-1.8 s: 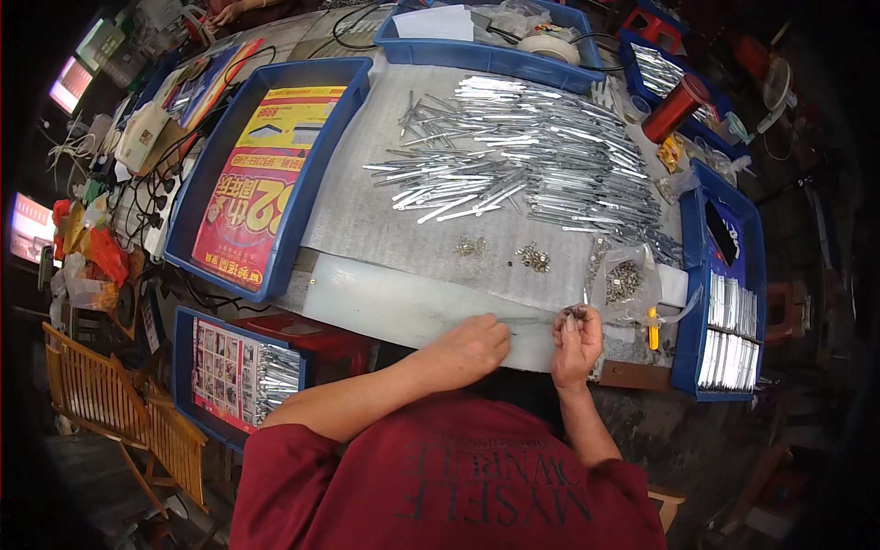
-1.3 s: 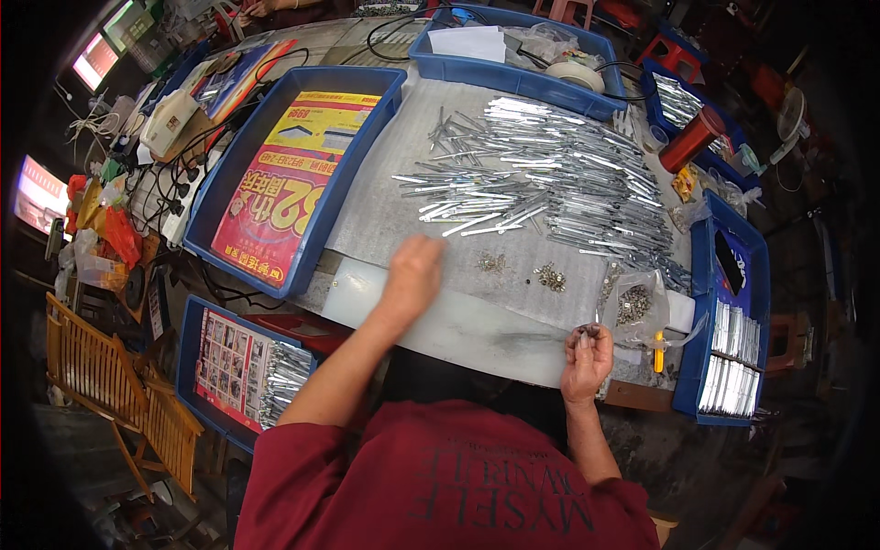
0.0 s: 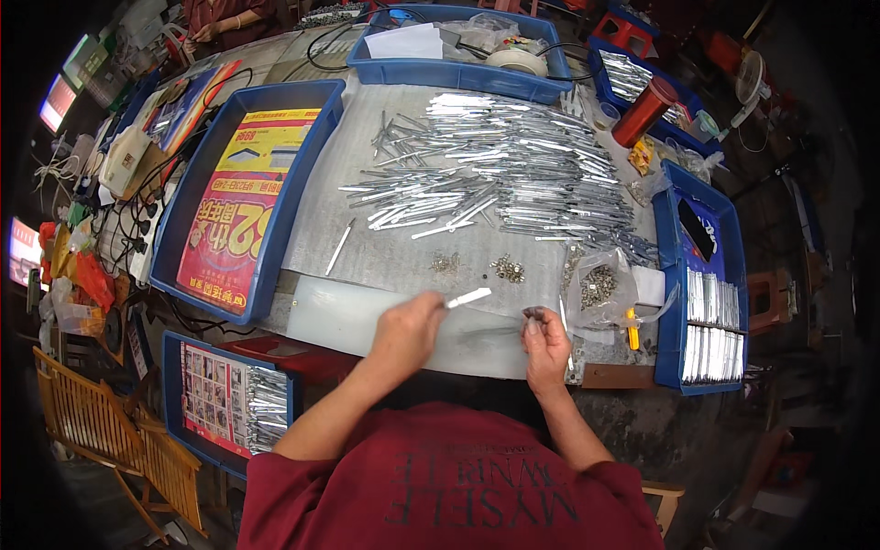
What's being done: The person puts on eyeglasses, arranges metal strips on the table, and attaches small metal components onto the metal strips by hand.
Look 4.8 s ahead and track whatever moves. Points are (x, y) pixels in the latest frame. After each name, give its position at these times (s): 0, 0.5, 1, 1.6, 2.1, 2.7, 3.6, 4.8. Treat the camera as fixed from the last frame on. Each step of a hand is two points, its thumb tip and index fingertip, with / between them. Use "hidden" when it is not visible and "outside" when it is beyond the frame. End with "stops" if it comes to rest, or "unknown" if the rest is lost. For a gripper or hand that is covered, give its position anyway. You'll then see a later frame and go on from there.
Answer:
thin silver metal strip: (465, 298) (473, 334) (446, 314) (447, 313) (444, 308) (456, 311) stops
left hand: (440, 310)/(436, 305) (471, 347)/(476, 343) (443, 325)/(444, 318) (443, 325)/(444, 317) (443, 316)/(449, 311) (452, 319)/(459, 313) stops
right hand: (529, 323)/(528, 308) (492, 315)/(489, 312) (474, 265)/(477, 262) (485, 263)/(487, 265) (474, 305)/(476, 302) (470, 314)/(472, 308) (467, 312)/(468, 313) (504, 283)/(505, 281)

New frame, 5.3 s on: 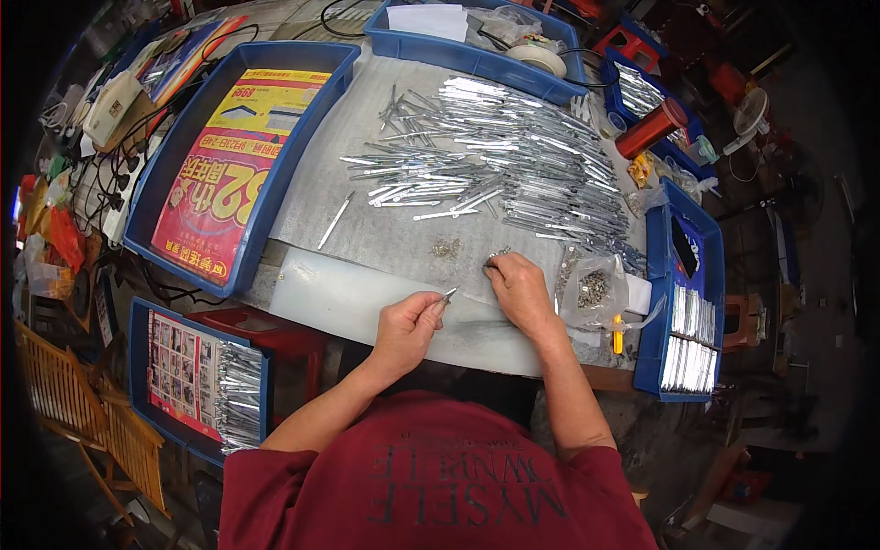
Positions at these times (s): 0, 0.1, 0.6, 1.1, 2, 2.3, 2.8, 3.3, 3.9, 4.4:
left hand: (442, 304)/(446, 302) (440, 306)/(446, 306) (443, 307)/(446, 305) (444, 308)/(447, 303) (442, 306)/(449, 300) (444, 306)/(448, 301) (446, 306)/(450, 299) (444, 306)/(447, 295) (443, 299)/(447, 286) (451, 303)/(460, 287)
right hand: (493, 270)/(494, 264) (489, 268)/(491, 264) (497, 266)/(497, 266) (490, 268)/(494, 265) (493, 263)/(494, 263) (492, 265)/(493, 267) (492, 265)/(495, 262) (494, 267)/(495, 265) (483, 280)/(479, 276) (472, 293)/(468, 292)

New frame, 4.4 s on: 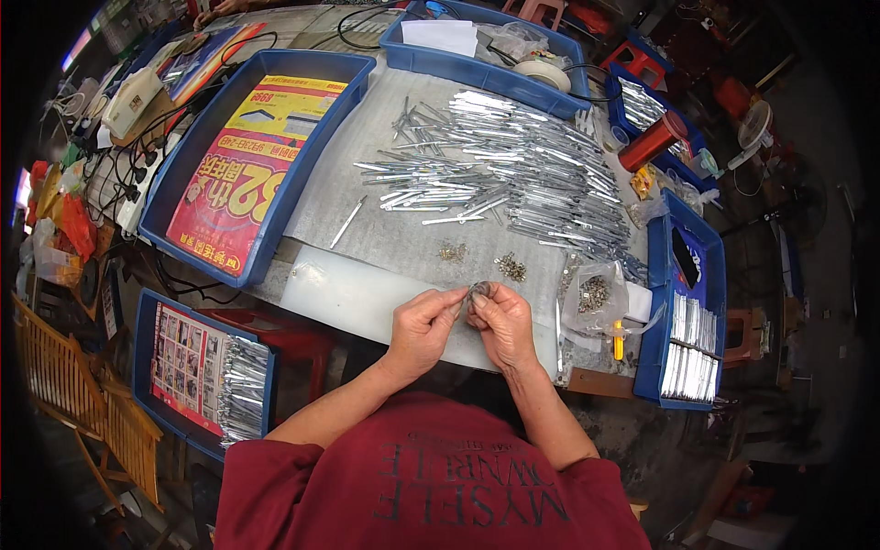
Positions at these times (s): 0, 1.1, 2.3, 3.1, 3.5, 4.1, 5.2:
thin silver metal strip: (463, 298) (465, 296) (472, 296) (475, 300) (481, 301) (491, 304) (501, 314)
left hand: (456, 304)/(465, 289) (458, 302)/(463, 289) (465, 307)/(473, 291) (466, 308)/(473, 290) (471, 313)/(477, 295) (481, 316)/(487, 300) (482, 323)/(495, 309)
right hand: (477, 294)/(473, 294) (479, 291)/(468, 291) (493, 281)/(484, 281) (484, 296)/(482, 295) (485, 298)/(486, 300) (493, 303)/(494, 307) (503, 314)/(503, 312)

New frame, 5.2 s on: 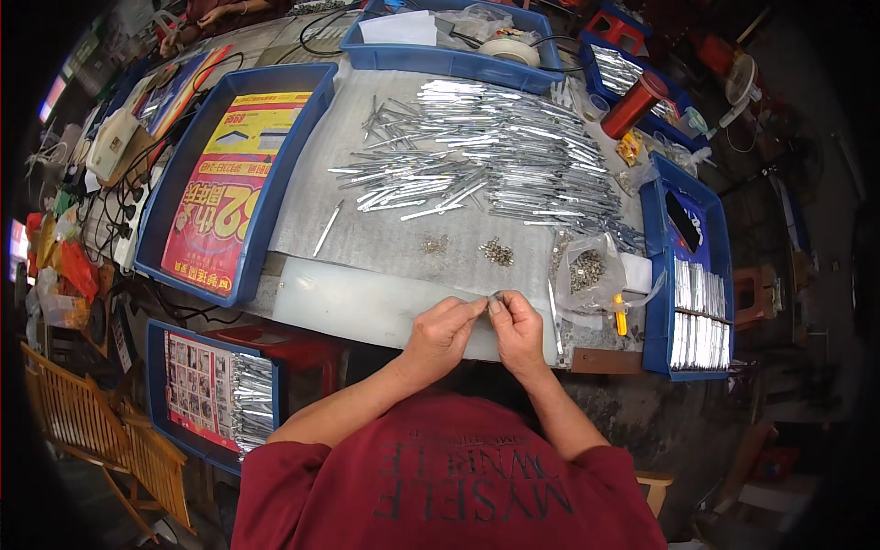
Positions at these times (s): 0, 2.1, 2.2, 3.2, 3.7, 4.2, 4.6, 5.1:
thin silver metal strip: (487, 302) hidden hidden (327, 229) stops
thin silver metal strip: (430, 212) (430, 212) (430, 212) (475, 305) (466, 316) (439, 313) (438, 305) (439, 296)
left hand: (472, 313)/(483, 298) (343, 211)/(344, 208) (350, 210)/(350, 208) (447, 315)/(445, 308) (458, 323)/(461, 315) (434, 321)/(438, 317) (432, 314)/(436, 310) (439, 303)/(445, 299)
right hand: (493, 301)/(494, 300) (541, 318)/(540, 308) (540, 317)/(538, 306) (513, 306)/(511, 293) (492, 296)/(488, 293) (461, 255)/(461, 253) (461, 255)/(460, 254) (464, 294)/(464, 295)

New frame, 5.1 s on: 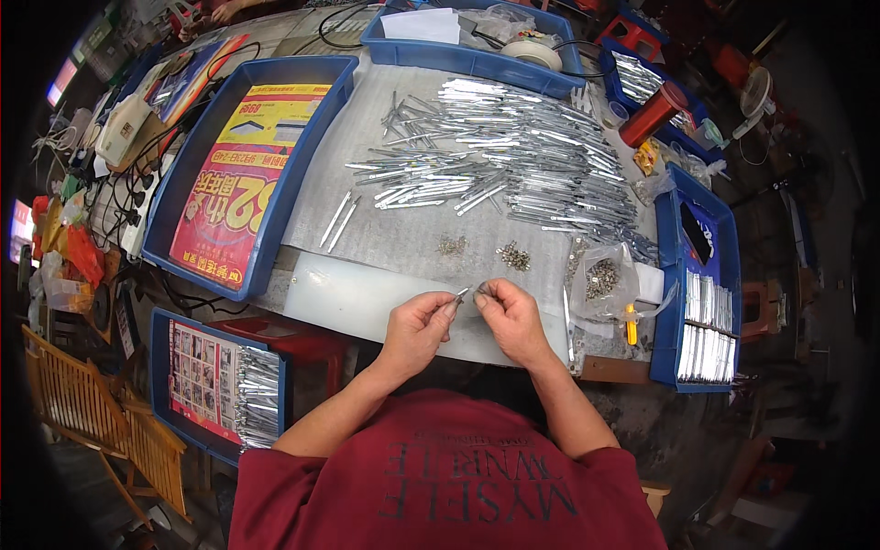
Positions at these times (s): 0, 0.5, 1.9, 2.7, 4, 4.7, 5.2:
thin silver metal strip: (455, 298) (464, 302) (470, 302) hidden hidden (465, 300) (478, 297)
right hand: (479, 297)/(479, 298) (475, 303)/(475, 302) (485, 294)/(481, 299) (543, 263)/(545, 255) (531, 274)/(534, 269) (540, 270)/(541, 264) (498, 298)/(491, 296)

